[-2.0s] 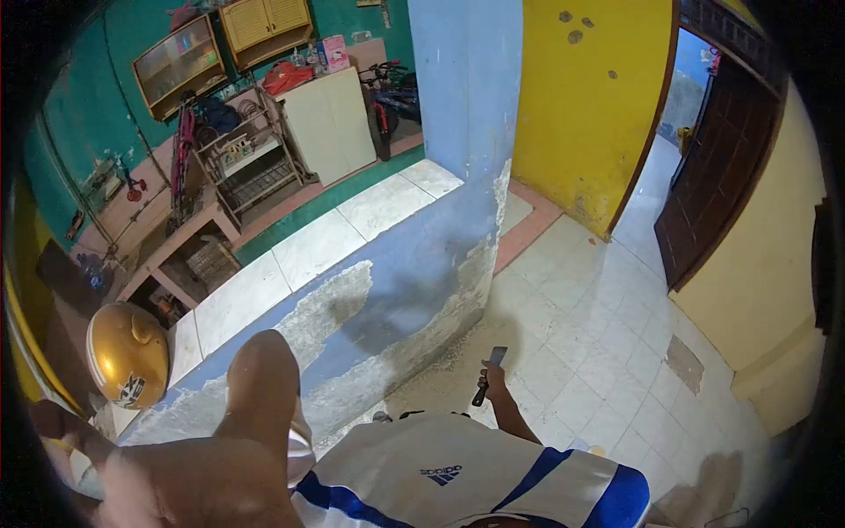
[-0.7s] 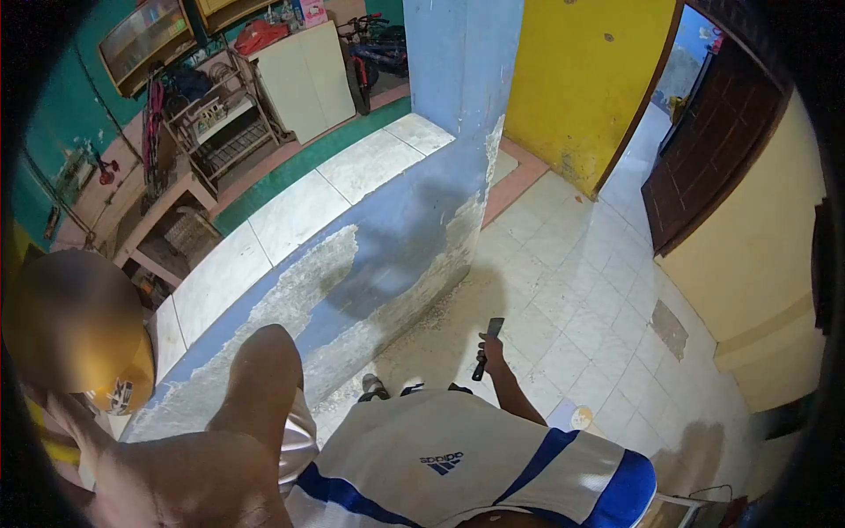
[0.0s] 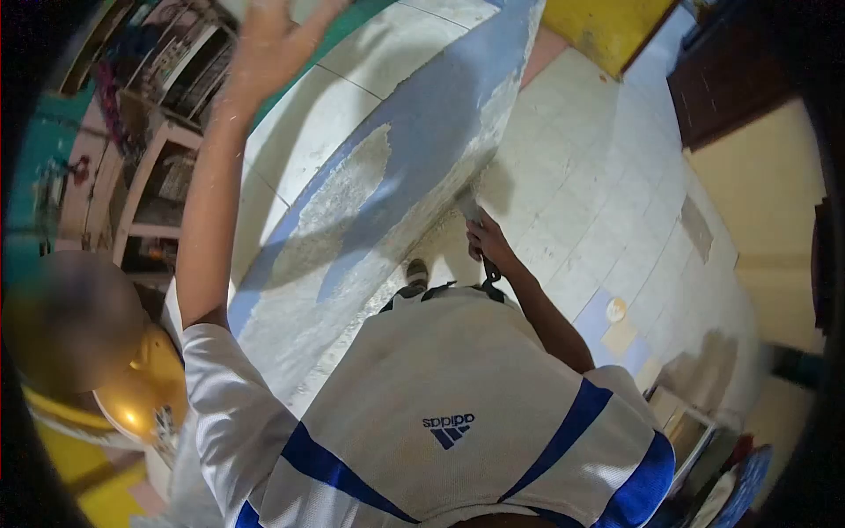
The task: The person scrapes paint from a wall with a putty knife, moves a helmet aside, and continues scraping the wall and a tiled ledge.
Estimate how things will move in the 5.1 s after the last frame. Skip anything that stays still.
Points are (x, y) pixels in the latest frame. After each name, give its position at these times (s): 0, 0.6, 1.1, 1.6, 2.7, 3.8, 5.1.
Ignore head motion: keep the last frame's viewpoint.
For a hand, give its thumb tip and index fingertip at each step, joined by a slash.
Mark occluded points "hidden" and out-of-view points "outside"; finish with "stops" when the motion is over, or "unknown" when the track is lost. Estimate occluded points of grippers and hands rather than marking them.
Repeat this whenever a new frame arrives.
putty knife with black handle: (481, 238) (389, 175) (399, 170) (393, 176) (425, 140) (381, 178) (393, 166)
left hand: outside (418, 58)/(426, 39) (421, 69)/(426, 54) (419, 69)/(426, 53) (424, 59)/(430, 43) (423, 63)/(428, 42) (427, 70)/(428, 44)
right hand: (467, 225)/(467, 207) (382, 175)/(391, 156) (392, 165)/(404, 146) (388, 167)/(399, 150) (424, 125)/(422, 123) (383, 173)/(390, 138) (383, 156)/(395, 122)

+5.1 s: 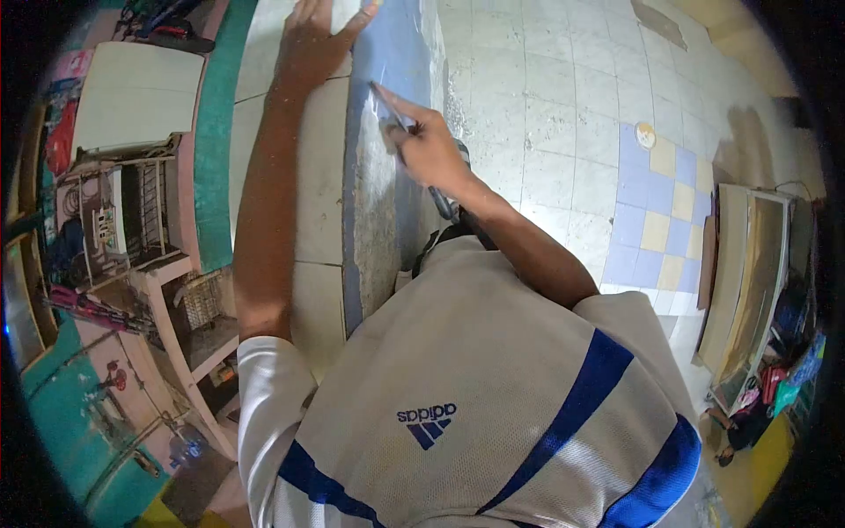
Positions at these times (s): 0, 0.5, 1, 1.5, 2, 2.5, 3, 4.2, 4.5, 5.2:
putty knife with black handle: (411, 137) (412, 152) (411, 129) (412, 131) (411, 124) (428, 91) (430, 195) (439, 100) (421, 167) (431, 73)
left hand: (368, 13)/outside (367, 16)/outside (357, 17)/outside (356, 20)/(372, 1) (353, 14)/outside (355, 31)/(341, 4) (357, 32)/(338, 5) (356, 12)/outside (351, 11)/outside (365, 10)/outside
right hand: (390, 135)/(375, 91) (391, 140)/(372, 101) (393, 135)/(378, 92) (395, 121)/(380, 81) (400, 115)/(387, 107) (420, 68)/(432, 44) (420, 170)/(418, 180) (423, 65)/(421, 72) (409, 136)/(403, 145) (421, 42)/(426, 48)

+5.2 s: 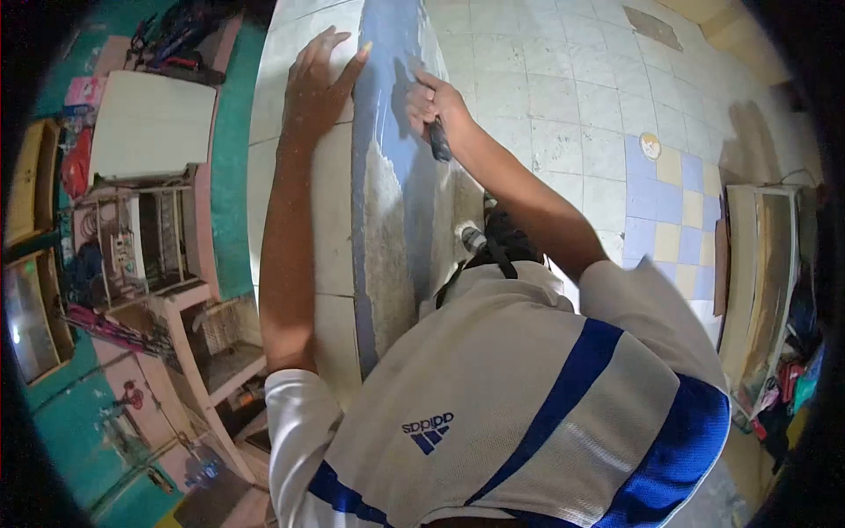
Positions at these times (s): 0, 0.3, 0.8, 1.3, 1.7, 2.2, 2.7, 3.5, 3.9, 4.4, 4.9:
putty knife with black handle: (429, 111) (424, 192) (416, 184) (461, 180) (414, 203) (414, 111) (419, 189) (414, 180) (414, 200) (416, 181) (415, 170)
left hand: (362, 55)/(345, 35) (363, 59)/(347, 37) (366, 64)/(346, 42) (353, 66)/(336, 50) (347, 61)/(329, 47) (333, 55)/(323, 42) (326, 49)/(325, 42) (342, 53)/(335, 41) (349, 53)/(335, 40) (354, 57)/(336, 43) (344, 51)/(330, 39)
right hand: (417, 80)/(422, 87) (410, 176)/(411, 159) (394, 167)/(404, 146) (442, 161)/(457, 135) (392, 184)/(407, 156) (391, 93)/(412, 65) (397, 179)/(409, 144) (408, 191)/(396, 149) (406, 193)/(391, 153) (410, 184)/(394, 145) (400, 170)/(388, 136)

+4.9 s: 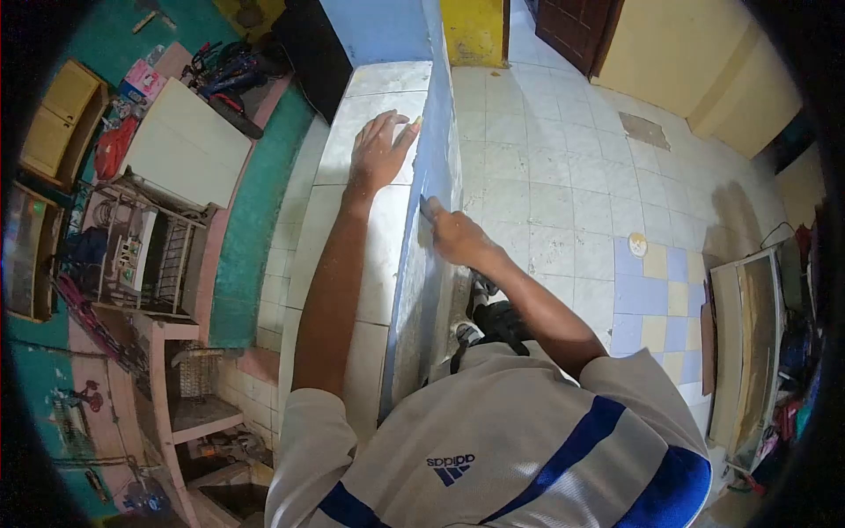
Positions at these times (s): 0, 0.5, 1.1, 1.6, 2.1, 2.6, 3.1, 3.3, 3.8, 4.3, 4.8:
putty knife with black handle: (449, 236) (453, 237) (448, 228) (449, 229) (447, 240) (453, 232) (494, 237) (570, 289) (632, 310) (482, 229) (462, 219)
left hand: (414, 129)/(402, 118) (416, 133)/(402, 121) (420, 130)/(406, 118) (416, 130)/(404, 117) (412, 129)/(404, 117) (409, 137)/(404, 124) (410, 128)/(386, 114) (404, 127)/(383, 114) (391, 120)/(363, 116) (382, 122)/(361, 117) (384, 122)/(363, 117)
right hand: (438, 234)/(431, 206) (436, 231)/(431, 205) (437, 231)/(433, 201) (441, 231)/(430, 206) (437, 227)/(426, 195) (441, 224)/(432, 195) (481, 228)/(479, 212) (556, 287)/(554, 281) (612, 302)/(616, 309) (462, 223)/(456, 216) (445, 206)/(446, 209)

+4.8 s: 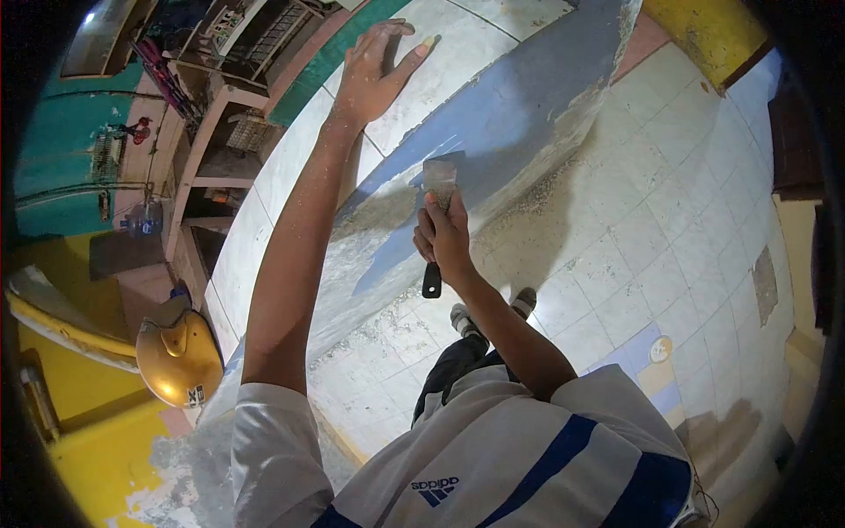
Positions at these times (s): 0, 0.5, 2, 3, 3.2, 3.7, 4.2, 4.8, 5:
putty knife with black handle: (436, 222) (598, 115) (427, 248) (447, 198) (489, 157) (423, 233) (426, 231) (448, 224) (414, 232)
right hand: (431, 195)/(430, 198) (633, 94)/(611, 102) (434, 206)/(429, 221) (464, 157)/(450, 159) (505, 120)/(492, 127) (433, 201)/(413, 200) (438, 191)/(421, 195) (467, 183)/(456, 198) (431, 191)/(419, 204)

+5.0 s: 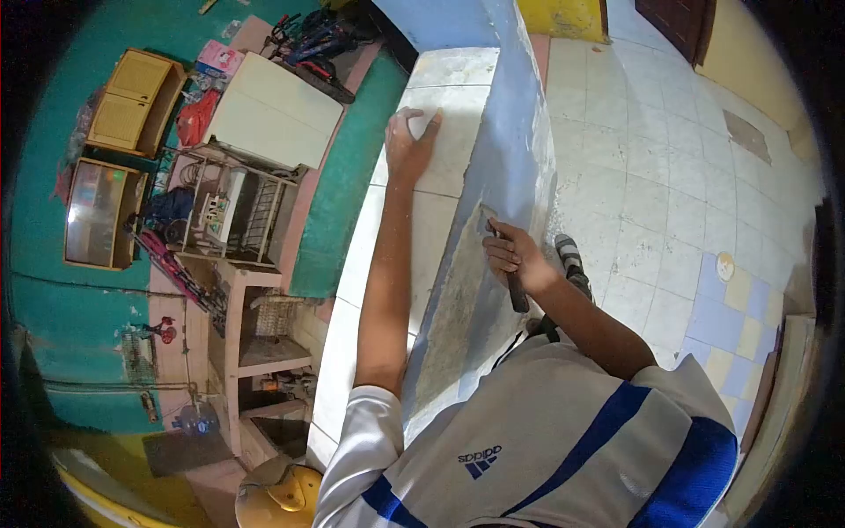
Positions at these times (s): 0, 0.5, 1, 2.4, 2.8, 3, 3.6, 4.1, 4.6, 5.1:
putty knife with black handle: (503, 257) (535, 225) (529, 229) (531, 130) (501, 260) (500, 267) (500, 256) (497, 254) (499, 256) (500, 222)
left hand: (442, 122)/(420, 113) (449, 120)/(406, 102) (447, 126)/(404, 108) (459, 125)/(422, 106) (459, 133)/(425, 109) (457, 127)/(425, 109) (458, 128)/(423, 106) (456, 123)/(425, 104) (455, 127)/(427, 109) (458, 127)/(434, 106)
right hand: (496, 220)/(496, 229) (521, 172)/(518, 179) (524, 191)/(530, 207) (538, 96)/(529, 108) (496, 228)/(490, 234) (494, 224)/(488, 232) (498, 218)/(493, 230) (492, 213)/(495, 225) (492, 215)/(495, 231) (495, 183)/(499, 200)

